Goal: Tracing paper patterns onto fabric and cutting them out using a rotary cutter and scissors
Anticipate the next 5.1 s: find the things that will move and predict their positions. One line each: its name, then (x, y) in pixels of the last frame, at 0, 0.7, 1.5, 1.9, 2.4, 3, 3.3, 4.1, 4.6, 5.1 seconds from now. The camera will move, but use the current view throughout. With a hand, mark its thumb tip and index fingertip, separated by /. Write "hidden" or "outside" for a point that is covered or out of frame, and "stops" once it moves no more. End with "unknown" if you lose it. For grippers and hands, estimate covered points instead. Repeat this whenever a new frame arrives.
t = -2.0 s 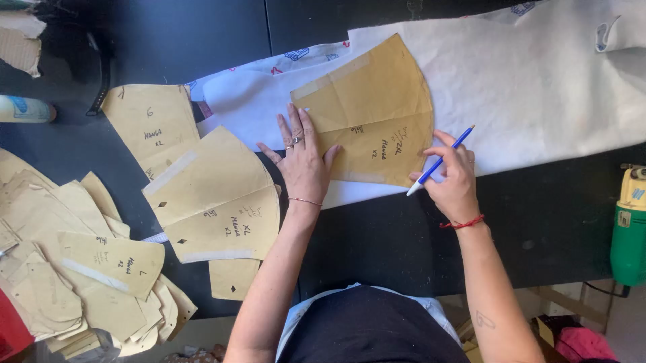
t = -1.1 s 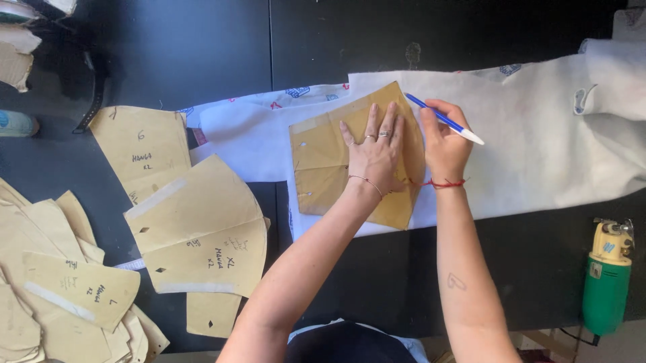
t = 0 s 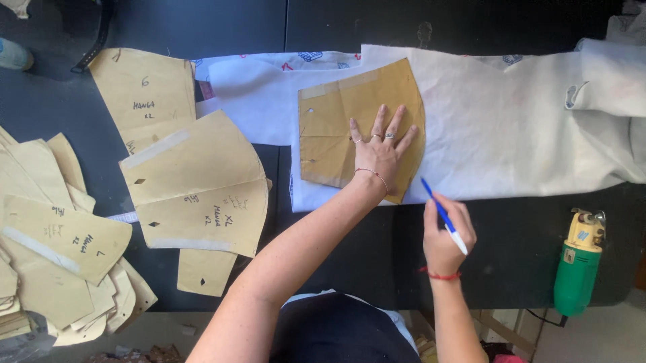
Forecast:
brown 2XL sleeve paper pattern: (361, 131) (361, 131) (361, 131) (361, 131) (361, 131) (361, 131) (365, 135) (415, 252) outside outside
blue and white pen: (444, 216) (440, 225) (437, 207) (331, 141) (321, 53) (423, 57) (462, 59) (485, 240) stops
left hand: (389, 195)/(415, 130) (371, 181)/(384, 150) (304, 167)/(315, 161) (335, 182)/(338, 168) (334, 179)/(339, 160) (335, 183)/(349, 157) (327, 181)/(331, 159) (383, 309)/(383, 299) outside outside
right hand: (431, 201)/(433, 194) (419, 209)/(416, 209) (406, 208)/(404, 204) (306, 157)/(304, 150) (291, 76)/(293, 72) (397, 57)/(400, 53) (444, 53)/(442, 56) (452, 292)/(506, 258) outside outside

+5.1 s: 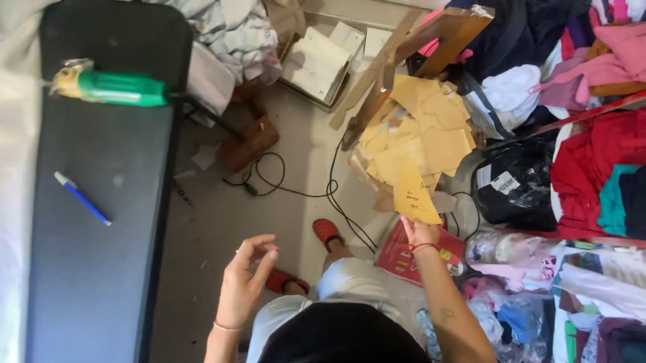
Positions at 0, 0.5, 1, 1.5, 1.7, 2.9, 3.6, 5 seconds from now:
brown 2XL sleeve paper pattern: (414, 194) (407, 166) hidden hidden hidden hidden hidden hidden
green electric rotary cutter: (111, 86) (111, 86) (110, 91) (144, 120) (147, 227) (32, 265) outside (106, 321)
left hand: (275, 255)/(275, 240) (301, 257)/(300, 243) (126, 356)/(122, 337) outside (9, 350)/outside (17, 330)/outside (6, 335)/outside outside
right hand: (415, 219)/(425, 208) (376, 216)/(376, 211) (119, 135)/(102, 107) (84, 166)/(99, 149) (61, 291)/(79, 264) outside outside outside

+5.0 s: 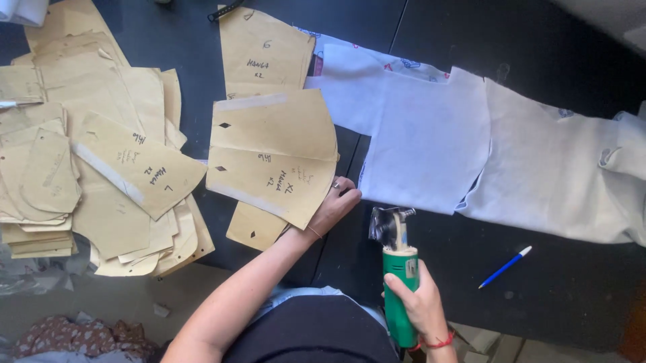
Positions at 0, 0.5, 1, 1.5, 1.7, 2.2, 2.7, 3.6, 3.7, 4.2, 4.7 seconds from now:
green electric rotary cutter: (400, 277) (375, 248) (387, 181) (403, 114) (411, 79) (495, 275) (497, 325) (490, 277) (489, 274) (478, 261) (455, 238)
white fabric sleeve piece: (429, 141) (429, 141) (429, 141) (429, 141) (429, 141) (440, 151) (424, 194) (356, 225) stops
white printed fabric scrap: hidden hidden hidden hidden (351, 85) (366, 112) stops
left hand: (353, 188)/(351, 194) (349, 185)/(343, 196) (344, 190)/(340, 199) (343, 192)/(340, 198) (347, 188)/(345, 193) (408, 241)/(419, 233) (399, 272)/(410, 270) (432, 256)/(397, 210) stops
right hand: (389, 274)/(396, 266) (362, 238)/(378, 237) (364, 166)/(387, 173) (377, 97)/(401, 111) (389, 65)/(408, 76) (483, 275)/(483, 264) (487, 328)/(490, 310) (483, 296)/(486, 267) (482, 293)/(486, 263) (467, 279)/(473, 250) (441, 256)/(451, 229)

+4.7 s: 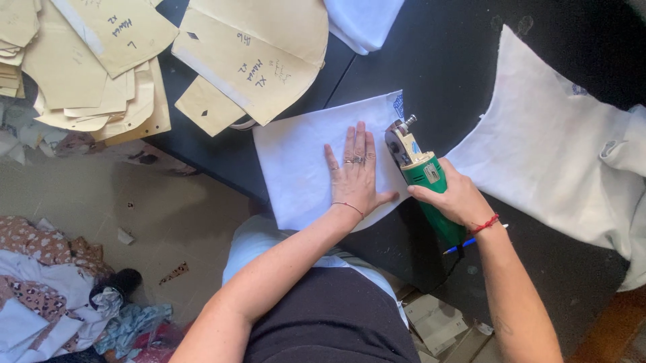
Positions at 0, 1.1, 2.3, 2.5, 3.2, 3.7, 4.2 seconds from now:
green electric rotary cutter: (425, 176) (451, 149) (386, 281) (382, 275) (361, 216) (337, 159) (507, 281)
white fabric sleeve piece: (325, 161) (335, 158) (377, 150) stops
narrow white fabric offcut: hidden hidden hidden hidden hidden (316, 185) (345, 197)
left hand: (396, 197)/(369, 133) (381, 229)/(391, 178) (306, 194)/(316, 188) (304, 194)/(314, 191) (302, 195)/(310, 190) (302, 196)/(308, 194) (341, 176)/(326, 177)
right hand: (405, 189)/(423, 170) (419, 165)/(450, 142) (370, 288)/(386, 271) (366, 280)/(382, 267) (341, 227)/(367, 210) (318, 177)/(345, 153) (480, 278)/(522, 288)

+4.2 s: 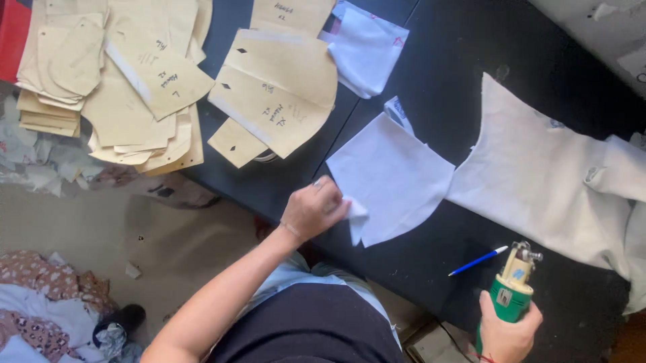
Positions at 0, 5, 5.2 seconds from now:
left hand: (350, 199)/(338, 200) outside outside

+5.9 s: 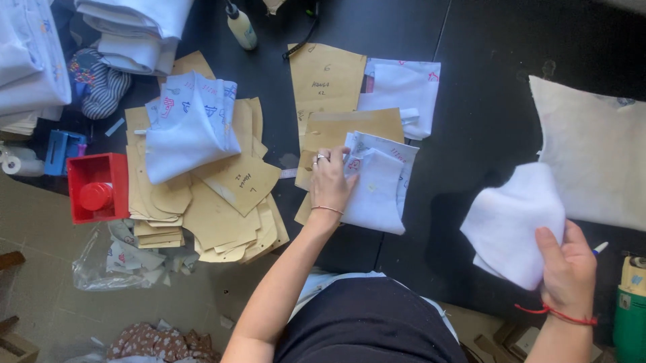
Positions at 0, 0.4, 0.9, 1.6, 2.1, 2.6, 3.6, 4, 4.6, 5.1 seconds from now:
XL sleeve paper pattern: (338, 136) (338, 136) (338, 136) (338, 136) (338, 136) (338, 136) (338, 136) (327, 146) (306, 142) (306, 143)
white fabric sleeve piece: (515, 226) (531, 183) hidden hidden hidden hidden hidden hidden hidden hidden
folded printed white fabric pieces: (376, 184) (380, 183) (373, 207) (376, 176) (424, 208) (428, 199) (438, 198) (515, 146) (520, 151) (520, 151)
white printed fabric scrap: (402, 96) (402, 96) (402, 96) (402, 96) (402, 96) (402, 96) (402, 96) (402, 96) (409, 89) (422, 226)
left hand: (353, 176)/(344, 150) (367, 190)/(353, 175) (349, 258)/(352, 259) (382, 181)/(353, 161) (425, 220)/(414, 192) (431, 214)/(413, 184) (429, 222)/(413, 188) (371, 183)/(386, 145) (381, 172)/(379, 145) (408, 208)/(396, 188)
right hand: (542, 230)/(550, 217) (569, 187)/(571, 165) (398, 244)/(404, 215) (400, 205)/(411, 194) (444, 225)/(447, 207) (453, 215)/(459, 200) (466, 213)/(474, 201) (530, 170)/(567, 158) (429, 92)/(439, 87) (436, 248)/(421, 241)

